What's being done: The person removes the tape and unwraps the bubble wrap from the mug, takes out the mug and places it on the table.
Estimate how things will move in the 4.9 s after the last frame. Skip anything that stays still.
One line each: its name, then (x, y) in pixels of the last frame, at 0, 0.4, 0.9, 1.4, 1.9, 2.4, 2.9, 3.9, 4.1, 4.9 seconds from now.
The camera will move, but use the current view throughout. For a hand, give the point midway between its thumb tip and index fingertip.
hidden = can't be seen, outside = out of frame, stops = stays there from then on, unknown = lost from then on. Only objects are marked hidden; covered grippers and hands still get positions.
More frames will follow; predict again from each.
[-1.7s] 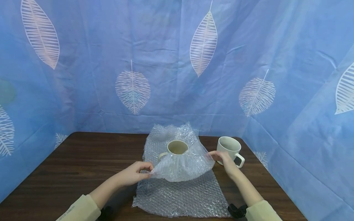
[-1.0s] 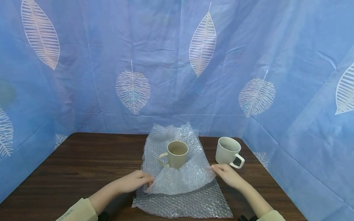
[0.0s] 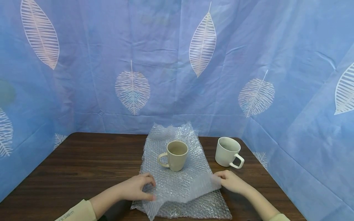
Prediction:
right hand: (215, 178) (214, 187) (213, 194) (213, 195) (213, 197) (211, 192) (201, 167) (186, 152) stops

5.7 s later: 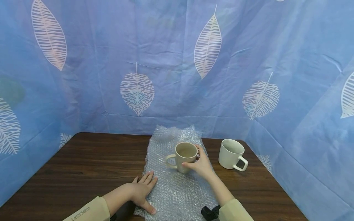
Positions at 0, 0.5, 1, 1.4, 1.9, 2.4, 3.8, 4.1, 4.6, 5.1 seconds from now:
beige mug: (185, 157) (196, 158) (206, 157) (217, 159) (226, 164) (236, 169) (239, 174) stops
right hand: (192, 153) (202, 154) (213, 155) (225, 157) (235, 162) (244, 167) (247, 172) stops

